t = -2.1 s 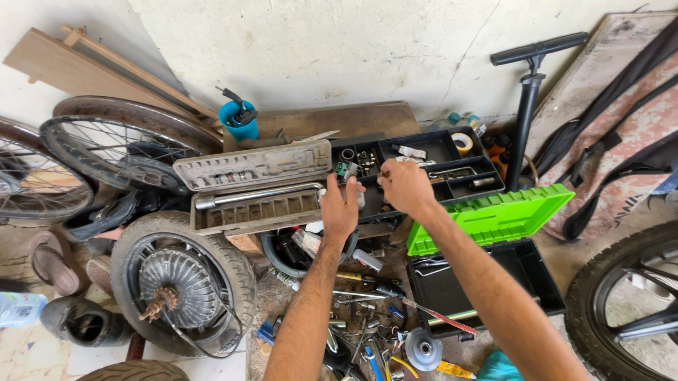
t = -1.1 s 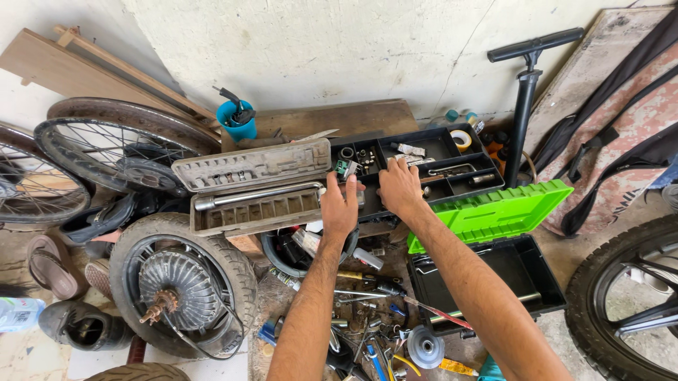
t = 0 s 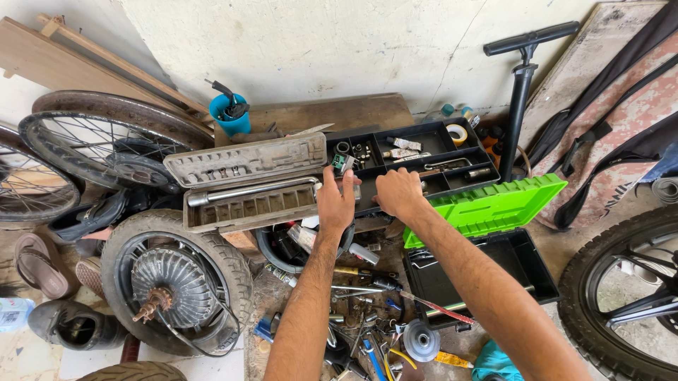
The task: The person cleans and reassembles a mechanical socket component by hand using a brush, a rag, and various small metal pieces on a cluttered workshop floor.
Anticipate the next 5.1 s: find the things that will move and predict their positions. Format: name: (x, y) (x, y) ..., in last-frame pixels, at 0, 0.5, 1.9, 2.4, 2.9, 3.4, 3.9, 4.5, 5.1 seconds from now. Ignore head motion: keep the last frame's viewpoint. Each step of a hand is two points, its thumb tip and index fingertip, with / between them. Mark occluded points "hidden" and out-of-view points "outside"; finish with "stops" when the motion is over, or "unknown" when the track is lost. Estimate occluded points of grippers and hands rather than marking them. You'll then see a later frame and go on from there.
green bit holder with metal bits: (342, 163) (342, 163) (346, 165) (344, 166) (350, 168) (367, 170) (368, 184) stops
left hand: (350, 172)/(342, 166) (350, 172)/(340, 165) (353, 175)/(344, 170) (351, 175)/(339, 168) (356, 177)/(346, 170) (360, 202)/(350, 172) (359, 203)/(356, 179) (365, 198)/(366, 186) (367, 196)/(363, 184)
right hand: (375, 202)/(387, 193) (378, 202)/(388, 191) (387, 196)/(386, 189) (400, 184)/(404, 178) (375, 187)/(360, 156) (372, 178)/(376, 158) (375, 194)/(377, 177) (400, 172)/(390, 173) (421, 179)/(410, 175)

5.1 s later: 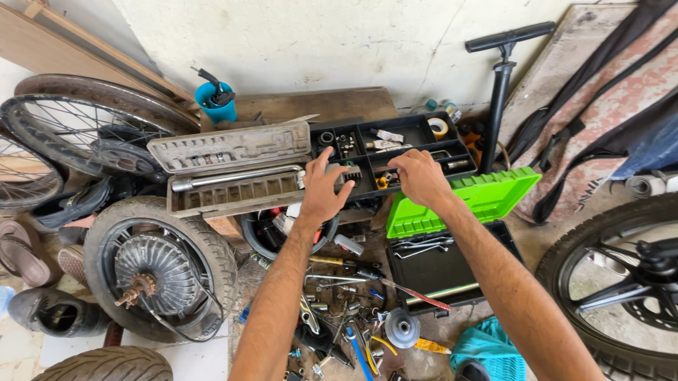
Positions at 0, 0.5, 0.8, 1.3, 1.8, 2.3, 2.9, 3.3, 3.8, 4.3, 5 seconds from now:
slim metal cylinder piece: (458, 164) (458, 164) (458, 164) (458, 164) hidden hidden (367, 173) stops
left hand: (351, 186)/(347, 174) (344, 214)/(342, 207) (365, 232)/(363, 228) (418, 220)/(424, 202) (414, 214)/(426, 178) (413, 213)/(422, 181) (366, 206)/(354, 172) (363, 204)/(354, 175) (364, 206)/(356, 175) (355, 218)/(338, 181) (359, 221)/(345, 180)
right hand: (402, 169)/(392, 166) (452, 177)/(445, 170) (491, 182)/(485, 175) (453, 172)/(462, 168) (439, 169)/(454, 163) (449, 161)/(449, 163) (374, 181)/(376, 179) (373, 189)/(370, 182) (369, 184)/(369, 176) (384, 187)/(374, 191) (386, 196)/(367, 186)

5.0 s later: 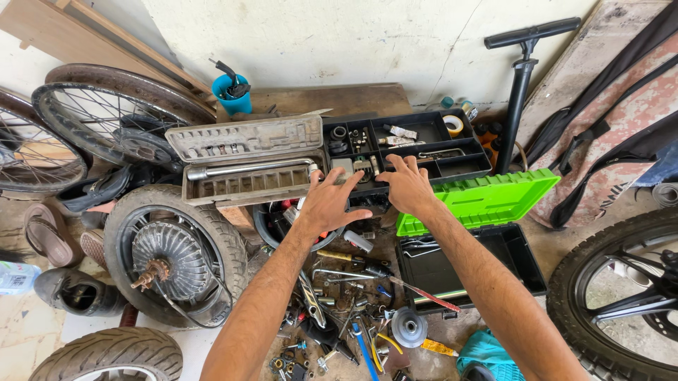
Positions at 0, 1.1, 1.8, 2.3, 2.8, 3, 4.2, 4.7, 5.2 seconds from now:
left hand: (370, 216)/(357, 174) (350, 187)/(355, 168) (343, 198)/(342, 178) (347, 262)/(345, 249) (354, 333)/(352, 319) (343, 358)/(341, 343) (303, 323)/(293, 303) (299, 314)/(294, 303) (300, 321)/(295, 304)
right hand: (398, 192)/(379, 182) (377, 183)/(374, 180) (395, 199)/(391, 190) (405, 260)/(399, 249) (413, 329)/(407, 313) (399, 351)/(391, 335) (342, 347)/(334, 324) (327, 327)/(325, 318) (333, 315)/(317, 296)

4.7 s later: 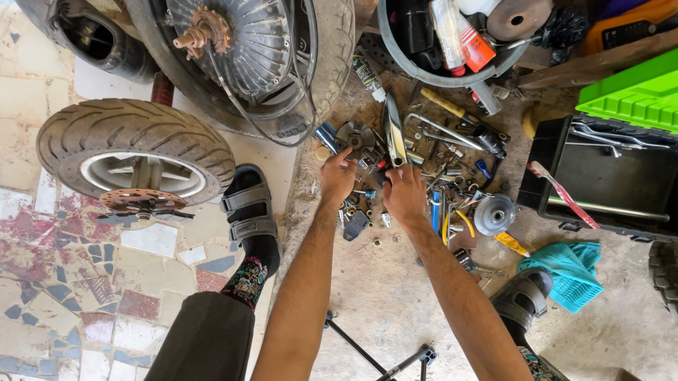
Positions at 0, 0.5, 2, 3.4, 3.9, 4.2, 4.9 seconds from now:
left hand: (355, 161)/(350, 148) (358, 170)/(356, 149) (382, 180)/(392, 159) (392, 184)/(393, 171) (391, 185)/(391, 170) (391, 184)/(390, 170) (395, 177)/(393, 166)
right hand: (386, 185)/(388, 175) (396, 175)/(386, 148) (402, 168)/(402, 164) (409, 162)/(408, 143) (411, 170)/(412, 149) (421, 156)/(420, 128) (409, 156)/(429, 137)

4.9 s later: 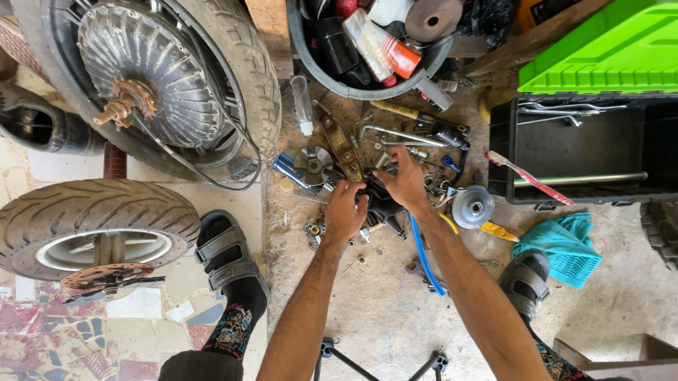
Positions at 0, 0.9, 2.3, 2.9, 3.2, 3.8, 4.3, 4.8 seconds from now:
chrome socket: (388, 165) (406, 193) outside outside outside outside outside outside
red and white toothbrush: (530, 179) (530, 179) outside outside outside outside outside outside
left hand: (366, 198)/(362, 186) (408, 205)/(403, 182) outside outside outside outside outside outside
right hand: (375, 174)/(390, 151) (454, 193)/(457, 171) outside outside outside outside outside outside

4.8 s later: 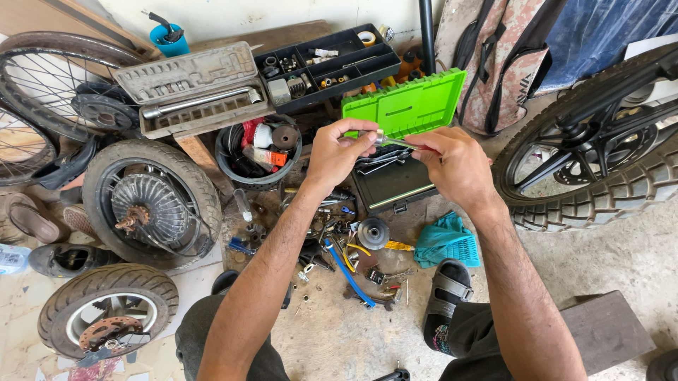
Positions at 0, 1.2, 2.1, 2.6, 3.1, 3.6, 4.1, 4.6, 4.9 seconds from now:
chrome socket: (375, 138) (350, 139) (354, 133) (360, 136) (364, 133) (362, 142) (356, 138) (365, 137) (372, 141)
red and white toothbrush: (413, 146) (383, 152) (386, 148) (391, 153) (397, 148) (391, 151) (394, 154) (398, 148) (404, 155)
left hand: (374, 137)/(375, 128) (353, 115)/(356, 108) (364, 119)/(357, 135) (373, 136)/(368, 137) (367, 135)/(368, 131) (361, 123)/(362, 135) (360, 124)/(366, 137) (364, 127)/(364, 142) (377, 148)/(376, 137)
right hand: (415, 154)/(411, 139) (382, 158)/(386, 147) (388, 156)/(393, 147) (398, 156)/(393, 163) (399, 149)/(403, 151) (392, 156)/(397, 154) (395, 151)/(398, 164) (399, 151)/(405, 150) (407, 153)/(409, 168)

